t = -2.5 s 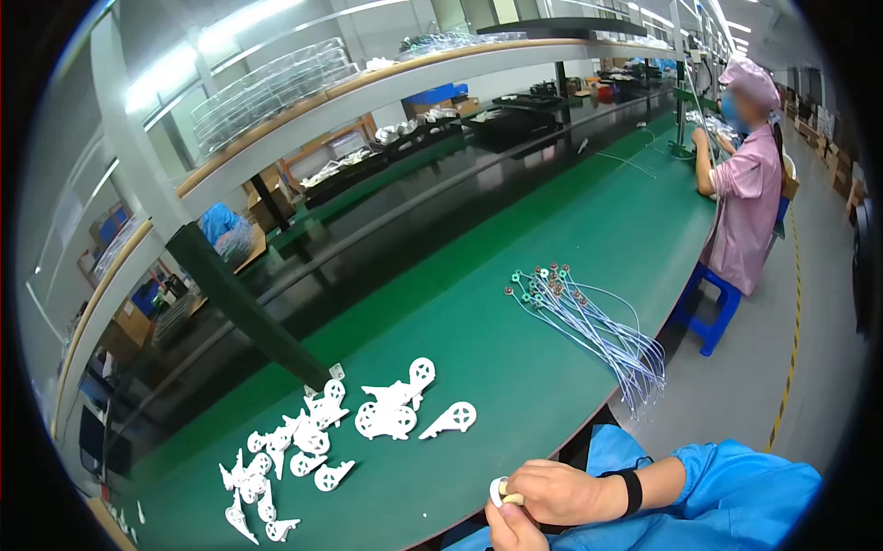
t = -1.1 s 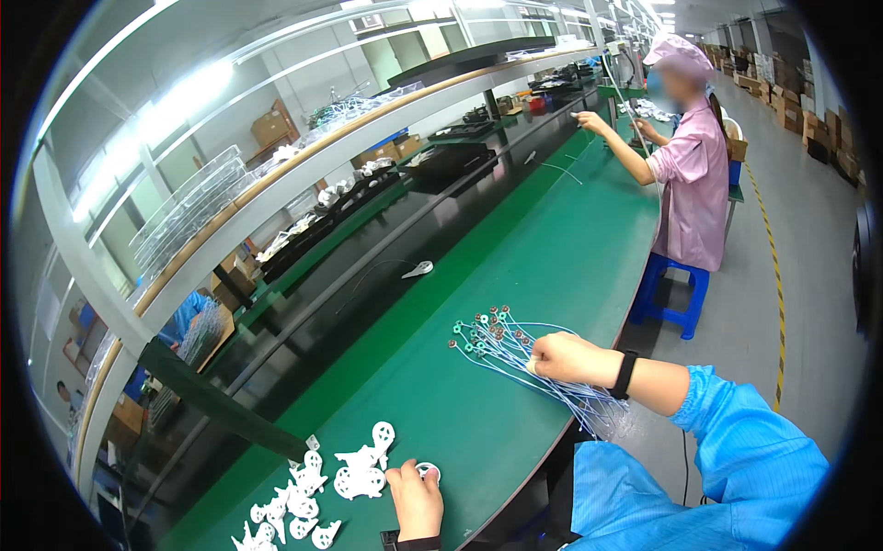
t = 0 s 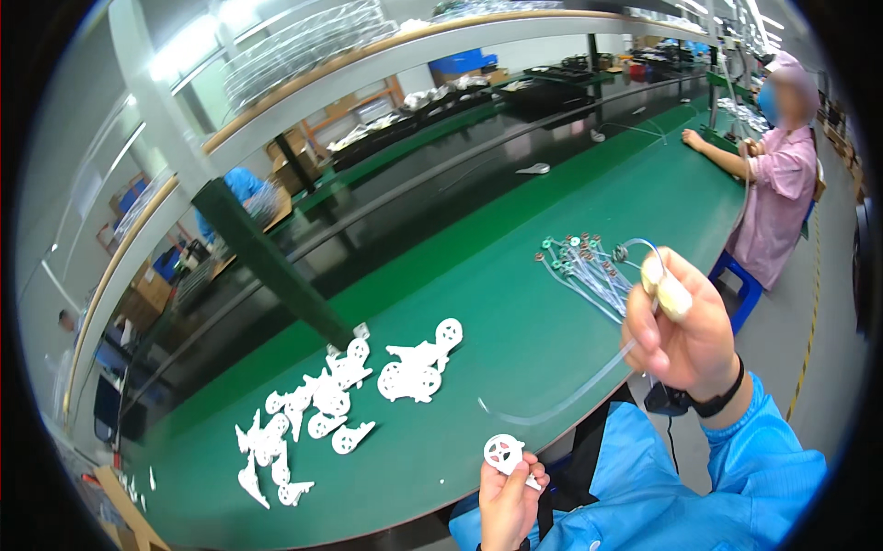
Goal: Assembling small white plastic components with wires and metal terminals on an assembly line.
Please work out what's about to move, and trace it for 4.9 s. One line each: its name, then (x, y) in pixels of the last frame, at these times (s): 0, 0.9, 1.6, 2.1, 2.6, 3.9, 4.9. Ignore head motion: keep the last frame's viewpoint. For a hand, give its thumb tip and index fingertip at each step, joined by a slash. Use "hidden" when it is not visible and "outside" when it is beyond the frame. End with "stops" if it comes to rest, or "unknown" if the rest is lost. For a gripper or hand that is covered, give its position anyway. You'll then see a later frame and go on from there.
white plastic housing: (505, 455) (496, 470) (526, 522) (497, 515) (553, 453) (531, 453) (490, 226)
blue-white wire with round terminal: (618, 358) (613, 455) (555, 483) (535, 484) (561, 454) (525, 452) (483, 319)
left hand: (524, 464)/(514, 448) (521, 482)/(508, 460) (532, 529)/(532, 512) (487, 525)/(493, 510) (536, 479)/(533, 462) (488, 475)/(527, 474) (368, 453)/(360, 442)
right hand: (673, 271)/(653, 279) (707, 351)/(689, 350) (574, 434)/(559, 429) (561, 460)/(546, 440) (553, 472)/(546, 457) (549, 468)/(531, 446) (555, 284)/(554, 259)

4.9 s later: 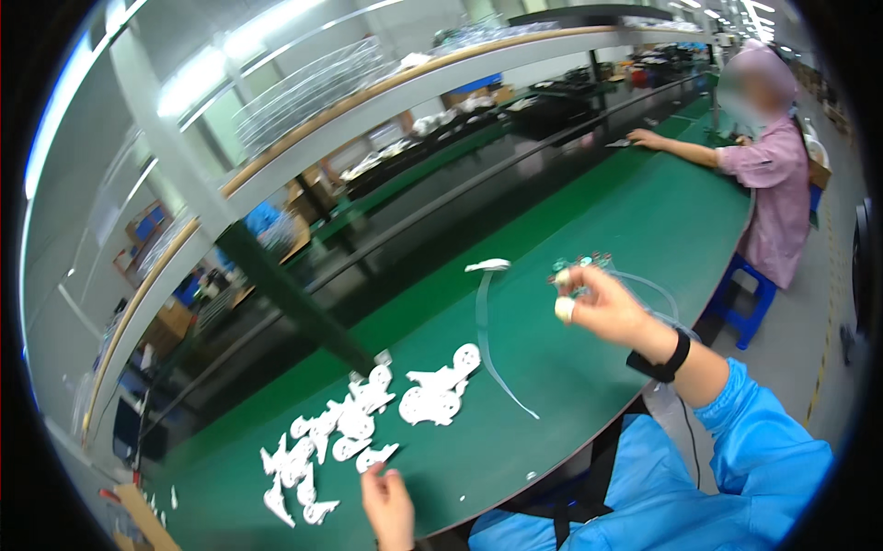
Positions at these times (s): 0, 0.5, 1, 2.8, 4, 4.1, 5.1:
white plastic housing: (488, 266) (571, 207) stops
blue-white wire with round terminal: (486, 351) (577, 238) stops
white plastic housing: (373, 459) (386, 454) (427, 463) (478, 500) (562, 482) (564, 479) (568, 486)
blue-white wire with round terminal: hidden hidden hidden (617, 309) (697, 322) (689, 345) (679, 436)
left hand: (389, 474)/(382, 464) (402, 470)/(393, 466) (438, 489)/(397, 461) (491, 523)/(473, 501) (573, 502)/(564, 479) (576, 498)/(566, 479) (580, 495)/(569, 484)
right hand: (561, 308)/(560, 283) (646, 326)/(646, 324) (645, 291)/(650, 290) (589, 265)/(598, 259) (729, 235)/(689, 249) (718, 262)/(681, 275) (722, 325)/(693, 342)

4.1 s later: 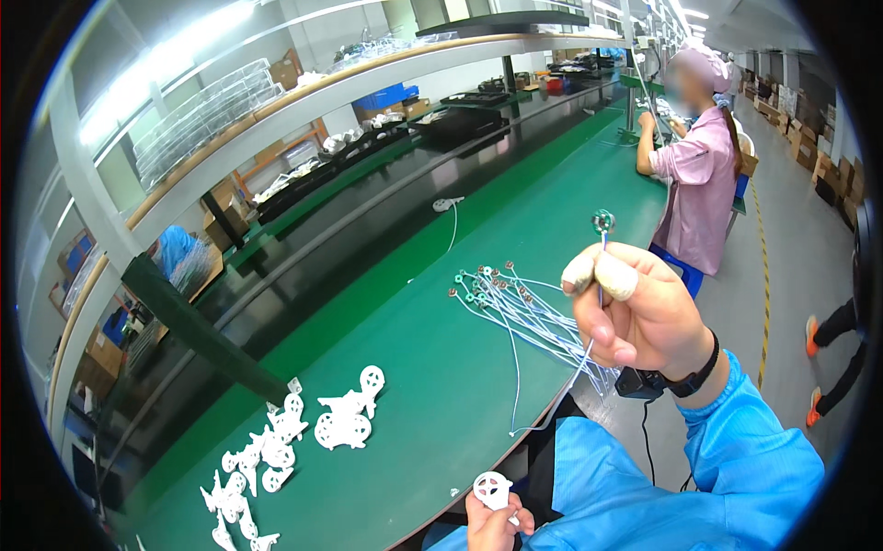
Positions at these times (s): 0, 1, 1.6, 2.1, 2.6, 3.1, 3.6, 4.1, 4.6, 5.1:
white plastic housing: (493, 490) (505, 495) (487, 495) (511, 490) (512, 496) (519, 505) (505, 503) (507, 493) (506, 494) (490, 495)
blue-white wire with round terminal: (588, 351) (603, 442) (615, 444) (646, 447) (632, 493) (540, 490) (529, 484) (519, 499) hidden hidden
left hand: (513, 507)/(498, 489) (521, 502)/(507, 492) (503, 501)/(494, 486) (522, 490)/(520, 485) (518, 495)/(517, 492) (531, 511)/(525, 495) (510, 506)/(518, 504) (509, 504)/(506, 485) (514, 508)/(515, 494) (508, 500)/(491, 491)
right hand: (615, 259)/(571, 277) (632, 324)/(598, 346) (647, 331)/(625, 345) (686, 338)/(666, 351) (654, 391)/(634, 415) (546, 484)/(529, 478) (542, 473)/(528, 454) (527, 504)/(520, 490) (523, 503)/(512, 492) (502, 504)/(505, 497)

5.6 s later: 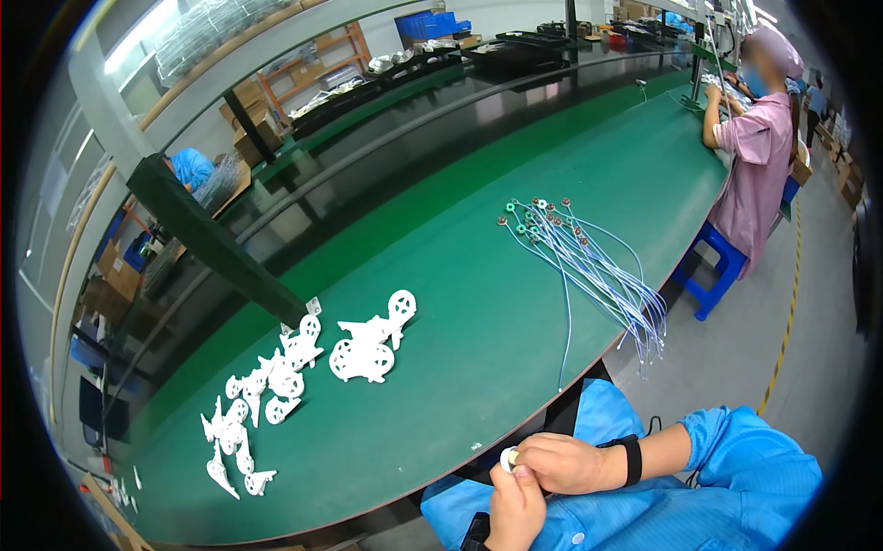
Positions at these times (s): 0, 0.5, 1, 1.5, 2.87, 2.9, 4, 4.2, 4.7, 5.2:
white plastic housing: (509, 460) (497, 477) (475, 486) (518, 242) (495, 126) stops
blue-white wire with round terminal: hidden (499, 471) (486, 415) (471, 349) (487, 192) stops
white plastic housing: (367, 360) (367, 360) (367, 360) (367, 360) (364, 349) (364, 347) (500, 466) (501, 452) (525, 443) (503, 456)
blue-white wire with round terminal: hidden hidden hidden hidden hidden hidden (662, 199) (654, 249) (682, 363) (616, 380)
left hand: (526, 469)/(510, 452) (473, 472)/(513, 484) (462, 477)/(492, 472) (336, 459)/(353, 443) (357, 341)/(354, 333) (358, 338)/(353, 330) (522, 469)/(499, 454) (520, 459)/(512, 448) (543, 454)/(531, 437) (522, 469)/(506, 446)
right hand: (523, 471)/(518, 462) (532, 464)/(512, 448) (498, 479)/(483, 470) (538, 243)/(527, 238) (597, 250)/(596, 255) (593, 255)/(593, 261) (704, 121)/(687, 127) (703, 161)/(677, 164) (735, 254)/(710, 251) (683, 286)/(661, 276)

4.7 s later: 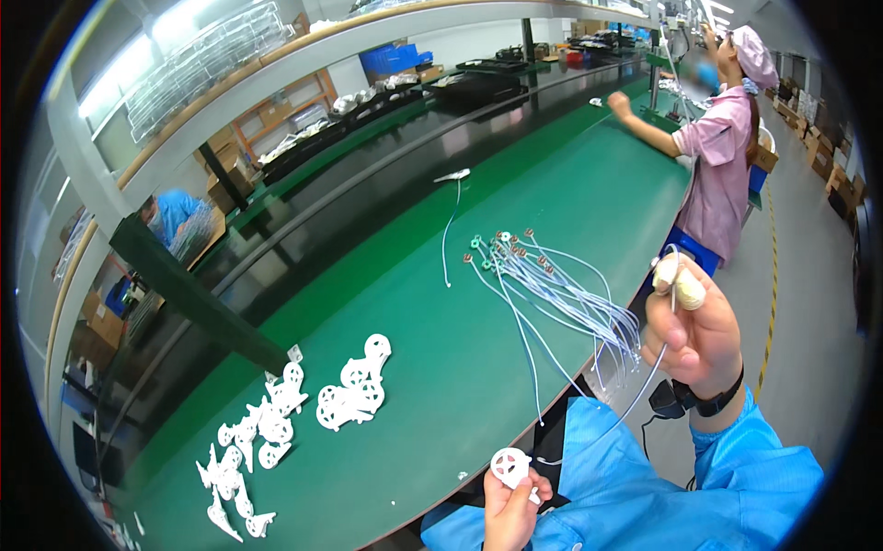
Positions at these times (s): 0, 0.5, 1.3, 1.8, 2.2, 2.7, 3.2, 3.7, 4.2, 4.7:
white plastic housing: (510, 468) (489, 483) (501, 534) (478, 514) (505, 485) (505, 487) (498, 483) (492, 488) (484, 484) (473, 493)
blue-white wire with round terminal: (647, 382) (575, 410) (522, 484) (513, 483) (511, 481) (509, 483) (505, 484) (495, 485) (484, 487) (467, 488)
left hand: (529, 477)/(516, 462) (510, 493)/(492, 473) (511, 541)/(510, 525) (489, 527)/(485, 508) (494, 499)/(503, 476) (500, 502)/(505, 476) (499, 502)/(495, 481) (510, 501)/(490, 481) (476, 498)/(488, 480) (456, 497)/(486, 492)
right hand: (692, 271)/(665, 274) (644, 307)/(621, 301) (537, 440)/(515, 438) (536, 467)/(524, 454) (529, 486)/(516, 478) (529, 491)/(516, 483) (520, 493)/(508, 480) (510, 492)/(500, 487) (498, 493)/(486, 481) (500, 495)/(482, 480)

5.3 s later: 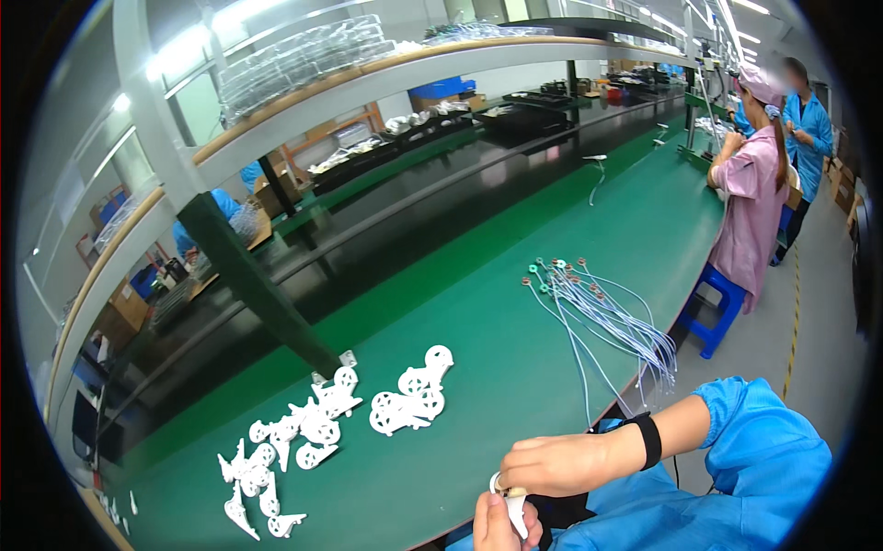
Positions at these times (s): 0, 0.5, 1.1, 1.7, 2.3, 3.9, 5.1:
white plastic housing: (508, 496) (458, 222) (497, 187) stops
blue-white wire with round terminal: (458, 367) (410, 285) (443, 201) (443, 201) (443, 201) hidden hidden
white plastic housing: (389, 412) (389, 412) (415, 388) (495, 470) (510, 482) (541, 496) (538, 489)
blue-white wire with round terminal: hidden hidden hidden (580, 286) (622, 400) (563, 484) (546, 487)
left hand: (488, 496)/(516, 493) (395, 446)/(383, 434) (426, 403)/(407, 399) (508, 474)/(500, 465) (531, 488)/(513, 474) (542, 506)/(539, 487) (555, 501)/(537, 484)
right hand: (526, 491)/(509, 487) (544, 287)/(542, 279) (548, 307)/(553, 304) (618, 233)/(616, 243) (677, 318)/(663, 318) (588, 484)/(585, 464) (558, 492)/(547, 485)

